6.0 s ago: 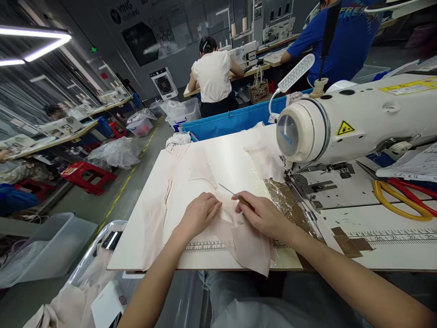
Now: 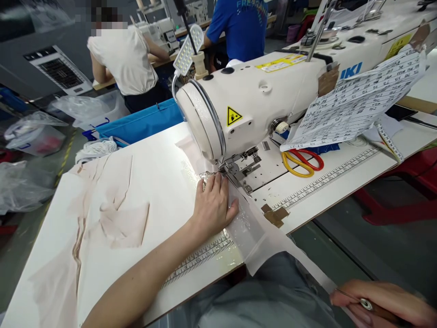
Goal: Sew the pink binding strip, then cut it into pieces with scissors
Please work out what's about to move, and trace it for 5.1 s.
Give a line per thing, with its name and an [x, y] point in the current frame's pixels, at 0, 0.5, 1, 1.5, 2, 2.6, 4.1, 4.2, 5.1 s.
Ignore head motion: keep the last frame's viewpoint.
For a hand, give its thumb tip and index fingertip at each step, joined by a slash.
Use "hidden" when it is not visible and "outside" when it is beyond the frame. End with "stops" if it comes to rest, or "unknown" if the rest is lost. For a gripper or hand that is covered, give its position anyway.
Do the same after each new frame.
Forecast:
wooden-handled awl: hidden hidden [328, 283] [302, 256] [282, 234] [274, 242] [313, 268] [310, 267] [289, 260]
sheer pink fabric piece: [253, 232] [250, 228] [244, 213] [241, 203] [239, 198] [240, 200] [243, 207] [245, 208] [257, 217]
left hand: [236, 197]/[226, 177] [238, 203]/[234, 187] [238, 204]/[234, 188] [238, 203]/[234, 187] [236, 201]/[232, 187] [223, 195]/[227, 183] [233, 201]/[233, 186] [233, 200]/[232, 185] [229, 195]/[232, 181]

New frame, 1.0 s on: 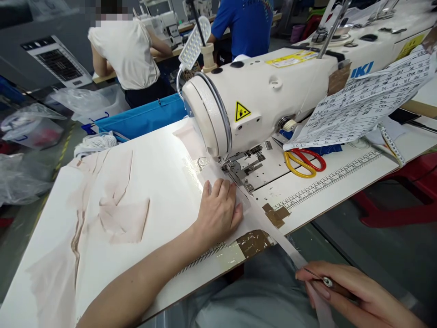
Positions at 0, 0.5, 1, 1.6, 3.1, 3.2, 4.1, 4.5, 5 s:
wooden-handled awl: [328, 282] [303, 255] [284, 233] [275, 241] [314, 268] [311, 267] [289, 259] [282, 256] outside
sheer pink fabric piece: [246, 211] [243, 201] [241, 196] [242, 198] [245, 205] [246, 206] [258, 215] [256, 213] [247, 228]
left hand: [240, 202]/[236, 187] [239, 202]/[236, 185] [237, 199]/[234, 185] [224, 193]/[229, 181] [234, 199]/[235, 185] [234, 198]/[234, 183] [231, 193]/[234, 179] [231, 193]/[232, 180] [225, 181]/[230, 176]
right hand: [318, 282]/[301, 275] [292, 257]/[277, 250] [279, 235]/[263, 229] [267, 245]/[252, 231] [317, 267]/[295, 247] unknown

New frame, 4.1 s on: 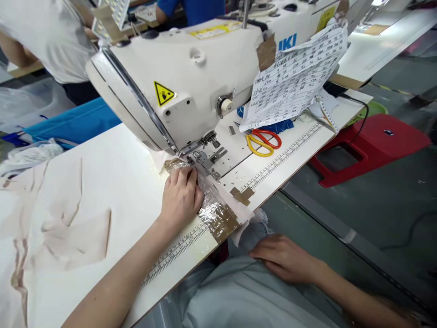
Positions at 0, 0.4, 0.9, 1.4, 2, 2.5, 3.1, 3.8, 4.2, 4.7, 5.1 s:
wooden-handled awl: [256, 233] [251, 232] [254, 300] [227, 219] [208, 178] [208, 177] [208, 178] [229, 202] [278, 245] [266, 232] [256, 222]
sheer pink fabric piece: [227, 200] [224, 199] [210, 216] [208, 199] [201, 188] [200, 187] [200, 187] [217, 193] [231, 205] stops
left hand: [198, 185]/[200, 170] [197, 185]/[198, 171] [190, 174]/[196, 168] [192, 167]/[191, 171] [191, 168]/[190, 170] [190, 169]/[189, 169] [190, 167]/[189, 170] [186, 174]/[199, 172] [194, 182]/[202, 173] [193, 189]/[200, 173] [187, 184]/[198, 170]
right hand: [266, 247]/[249, 252] [257, 229]/[244, 232] [257, 303]/[228, 306] [234, 221]/[220, 219] [215, 184]/[208, 177] [214, 184]/[208, 178] [214, 185]/[208, 178] [241, 205]/[228, 205] [281, 250]/[267, 241] unknown

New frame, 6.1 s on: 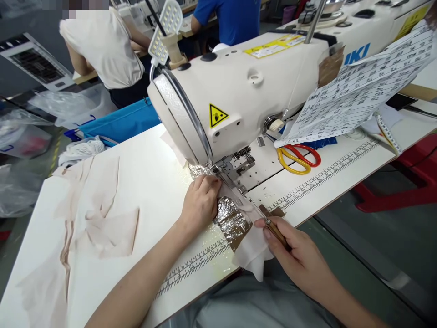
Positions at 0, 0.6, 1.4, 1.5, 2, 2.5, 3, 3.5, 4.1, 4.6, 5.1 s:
wooden-handled awl: [270, 224] [258, 214] [247, 203] [247, 202] [229, 232] [242, 205] [235, 190] [233, 190] [233, 189] [233, 189] [278, 239]
sheer pink fabric piece: [251, 235] [244, 232] [238, 228] [238, 228] [225, 238] [227, 216] [224, 211] [222, 211] [222, 209] [223, 209] [247, 234]
left hand: [213, 189]/[224, 182] [212, 191]/[223, 181] [215, 195]/[224, 185] [216, 194]/[223, 184] [216, 188]/[220, 180] [213, 175]/[214, 180] [213, 174]/[214, 179] [212, 177]/[213, 178] [210, 176]/[210, 178] [209, 181]/[217, 181] [214, 191]/[226, 184]
right hand: [267, 230]/[259, 233] [255, 218]/[251, 225] [245, 207]/[238, 207] [245, 206]/[238, 207] [233, 235]/[217, 230] [246, 214]/[239, 204] [240, 196]/[233, 188] [236, 195]/[231, 187] [237, 196]/[232, 190] [243, 200]/[235, 188] [290, 248]/[274, 244]

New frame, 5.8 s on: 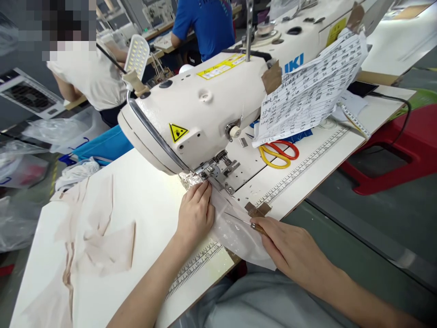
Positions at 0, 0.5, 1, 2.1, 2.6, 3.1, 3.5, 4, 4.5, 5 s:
wooden-handled awl: [255, 226] [247, 221] [241, 219] [231, 215] [253, 205] [254, 205] [254, 205] [253, 203] [225, 214] [220, 204]
sheer pink fabric piece: [239, 230] [234, 229] [229, 224] [215, 207] [191, 189] [182, 189] [177, 186] [171, 181] [159, 179] [160, 176]
left hand: [207, 201]/[215, 184] [215, 204]/[217, 188] [218, 208]/[218, 191] [217, 205]/[217, 191] [220, 206]/[217, 191] [220, 208]/[217, 192] [221, 209]/[218, 192] [218, 206]/[216, 190] [210, 199]/[210, 186] [207, 199]/[210, 186]
right hand: [267, 231]/[251, 225] [261, 227]/[246, 221] [252, 223]/[238, 216] [241, 219]/[231, 215] [252, 210]/[246, 208] [252, 209]/[246, 208] [252, 210]/[246, 207] [251, 211]/[245, 198] [223, 214]/[217, 212] [218, 210]/[215, 206]

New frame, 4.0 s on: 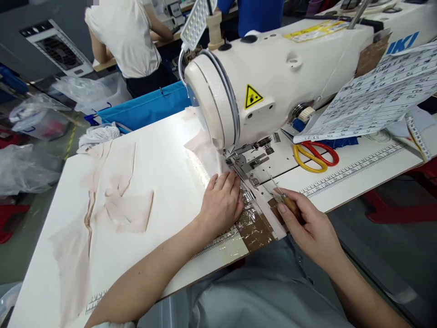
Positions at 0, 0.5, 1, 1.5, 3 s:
wooden-handled awl: [284, 199] [252, 203] [246, 192] [243, 194] [177, 237]
sheer pink fabric piece: [210, 155] [200, 150] [199, 148] [194, 142] [176, 158]
sheer pink fabric piece: [130, 209] [130, 209] [130, 209] [130, 209] [149, 284]
left hand: [242, 194]/[241, 178] [233, 186]/[235, 173] [230, 185]/[234, 173] [227, 182]/[230, 169] [133, 305]/[135, 306]
right hand: [281, 206]/[275, 192] [251, 202]/[242, 199] [244, 197]/[239, 193] [241, 201]/[237, 192] [171, 248]/[171, 246]

